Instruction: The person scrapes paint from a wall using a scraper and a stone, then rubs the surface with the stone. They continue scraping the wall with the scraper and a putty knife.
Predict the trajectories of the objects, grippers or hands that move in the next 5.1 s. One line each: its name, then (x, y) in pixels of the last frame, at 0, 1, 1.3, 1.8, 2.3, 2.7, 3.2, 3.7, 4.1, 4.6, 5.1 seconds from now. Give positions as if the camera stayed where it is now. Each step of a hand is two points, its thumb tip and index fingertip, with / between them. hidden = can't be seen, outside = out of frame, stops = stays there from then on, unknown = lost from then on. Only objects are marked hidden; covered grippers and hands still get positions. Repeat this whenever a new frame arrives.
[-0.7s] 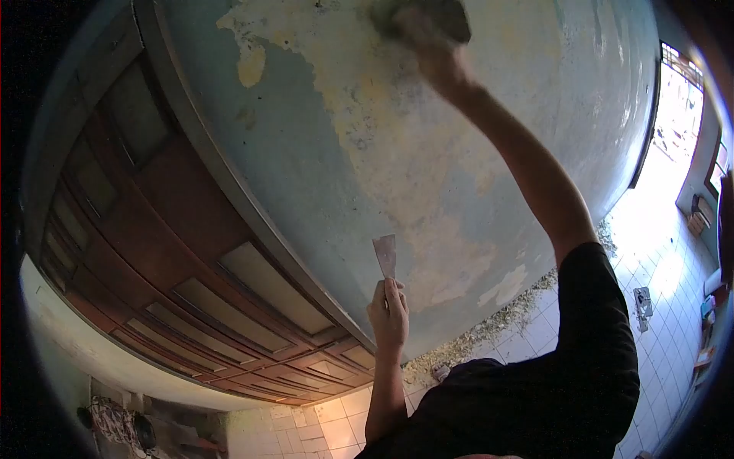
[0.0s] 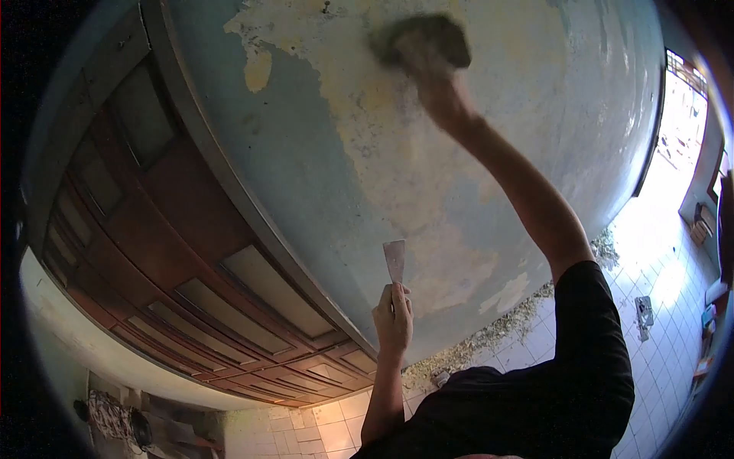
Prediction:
metal paint scraper: (396, 266) (351, 290) (363, 282) (367, 298) (371, 281) (362, 291) (371, 293) (409, 281) (448, 269) (486, 292) (492, 347)
dark sanding pad: (424, 42) (432, 228) (391, 164) (466, 314) (429, 302) (409, 300) (423, 320) (439, 301) (478, 285) (503, 334) (513, 374)
left hand: (395, 283)/(407, 294) (356, 309)/(373, 316) (368, 299)/(381, 308) (368, 313)/(380, 323) (376, 294)/(384, 304) (365, 302)/(371, 313) (372, 306)/(373, 318) (408, 290)/(409, 303) (447, 278)/(447, 293) (496, 318)/(483, 311) (510, 367)/(496, 373)
right hand: (425, 72)/(399, 47) (424, 251)/(407, 238) (370, 194)/(354, 171) (469, 303)/(467, 310) (429, 291)/(430, 294) (408, 302)/(410, 298) (424, 314)/(423, 313) (437, 303)/(436, 300) (480, 282)/(480, 279) (510, 331)/(506, 333) (514, 367)/(511, 370)

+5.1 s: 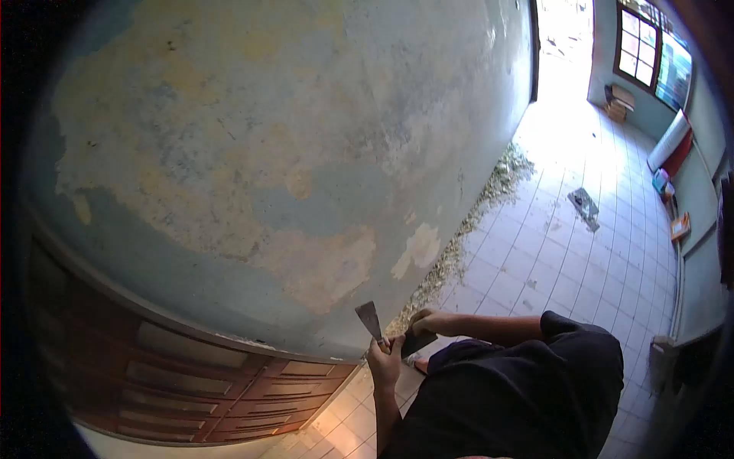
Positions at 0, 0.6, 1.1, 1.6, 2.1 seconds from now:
metal paint scraper: (372, 324) (416, 323) (493, 236) (479, 254) (458, 230)
dark sanding pad: (416, 339) (454, 338) (523, 252) (506, 261) (480, 252)
left hand: (400, 336)/(389, 346) (439, 330)/(432, 342) (514, 243)/(508, 255) (500, 259)/(495, 270) (472, 252)/(467, 255)
right hand: (414, 332)/(412, 334) (436, 329)/(437, 332) (526, 253)/(520, 256) (508, 258)/(501, 253) (460, 231)/(459, 237)

